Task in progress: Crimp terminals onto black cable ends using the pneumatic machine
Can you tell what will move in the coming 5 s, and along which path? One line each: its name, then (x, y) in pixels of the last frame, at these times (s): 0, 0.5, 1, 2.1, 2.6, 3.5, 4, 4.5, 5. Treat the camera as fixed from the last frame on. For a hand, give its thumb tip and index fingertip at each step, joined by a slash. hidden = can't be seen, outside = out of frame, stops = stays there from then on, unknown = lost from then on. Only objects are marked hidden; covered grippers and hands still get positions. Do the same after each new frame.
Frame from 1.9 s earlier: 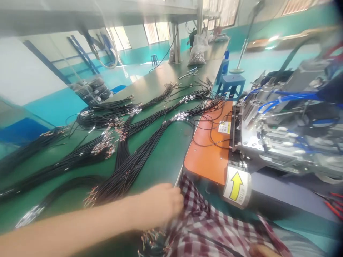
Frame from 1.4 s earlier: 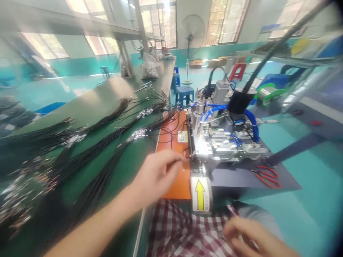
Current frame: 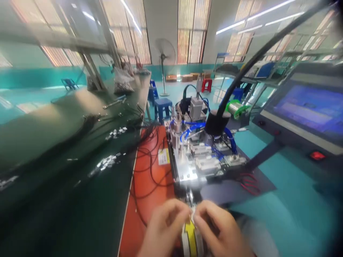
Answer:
black cable with stripped wire ends: (191, 212) (194, 215) (197, 217) (197, 221) (197, 225) (197, 221) (194, 217) (191, 215) (191, 216)
left hand: (193, 217)/(191, 224) (194, 215)/(194, 212) (195, 219)/(192, 207) (197, 220)/(194, 226) (197, 224)/(195, 237) (199, 220)/(197, 223) (193, 216)/(191, 221) (193, 215)/(192, 217) (192, 213)/(186, 223)

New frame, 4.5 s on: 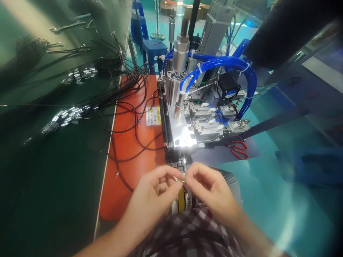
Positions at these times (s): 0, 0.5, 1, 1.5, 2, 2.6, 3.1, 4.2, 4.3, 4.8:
left hand: (185, 182)/(183, 182) (184, 180)/(175, 187) (185, 178)/(178, 187) (185, 177)/(179, 186) (184, 177)/(179, 186) (185, 180)/(179, 190) stops

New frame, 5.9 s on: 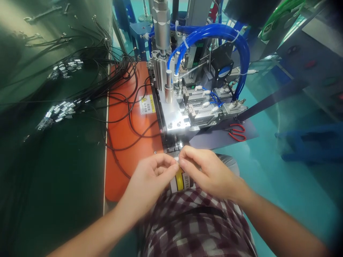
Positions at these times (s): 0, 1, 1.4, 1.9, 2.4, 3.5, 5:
black cable with stripped wire ends: (178, 163) (180, 147) (180, 146) stops
left hand: (181, 164)/(177, 172) (168, 153)/(176, 148) (167, 152)/(177, 146) (167, 151)/(178, 146) (166, 152)/(178, 145) stops
right hand: (182, 162)/(187, 171) (185, 143)/(189, 150) (184, 141)/(188, 148) (185, 142)/(188, 149) (184, 141)/(188, 149) (184, 142)/(188, 149) (186, 141)/(187, 146)

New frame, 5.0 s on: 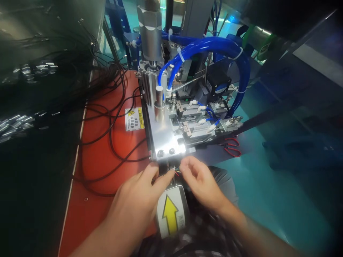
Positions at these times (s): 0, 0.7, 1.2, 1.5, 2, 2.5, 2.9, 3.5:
right hand: (181, 166)/(182, 172) (181, 169)/(182, 176) (181, 168)/(181, 174) (181, 168)/(181, 174) (183, 171)/(182, 173) (183, 175)/(182, 180) (182, 170)/(183, 175) (179, 168)/(181, 174)

